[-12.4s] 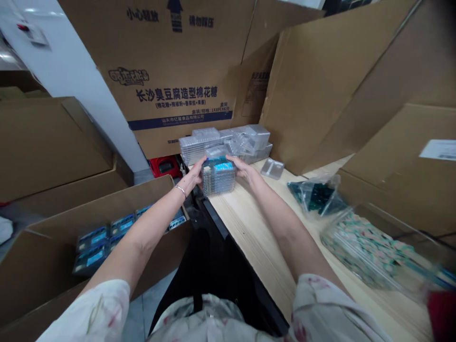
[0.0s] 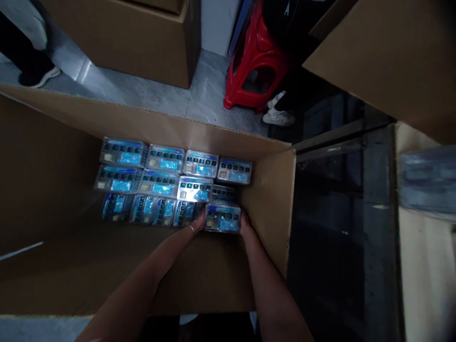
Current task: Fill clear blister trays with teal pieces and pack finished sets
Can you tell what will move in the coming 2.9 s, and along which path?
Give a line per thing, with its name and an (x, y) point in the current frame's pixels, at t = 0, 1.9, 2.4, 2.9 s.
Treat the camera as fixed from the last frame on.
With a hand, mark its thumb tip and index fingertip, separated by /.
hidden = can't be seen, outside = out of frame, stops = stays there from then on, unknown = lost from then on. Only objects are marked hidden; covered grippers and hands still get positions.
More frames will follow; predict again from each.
stack of filled blister packs with blue sachets: (223, 219) (224, 205) (227, 209) (222, 214)
right hand: (242, 207)/(232, 211) (230, 199)/(234, 202) (225, 222)/(225, 222) (228, 208)/(229, 198)

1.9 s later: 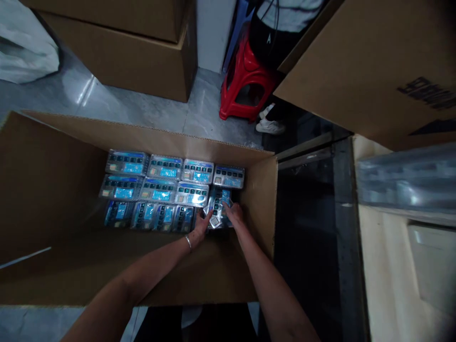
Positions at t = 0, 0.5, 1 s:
right hand: (225, 203)/(230, 206) (221, 225)/(222, 226) (223, 212)/(225, 202)

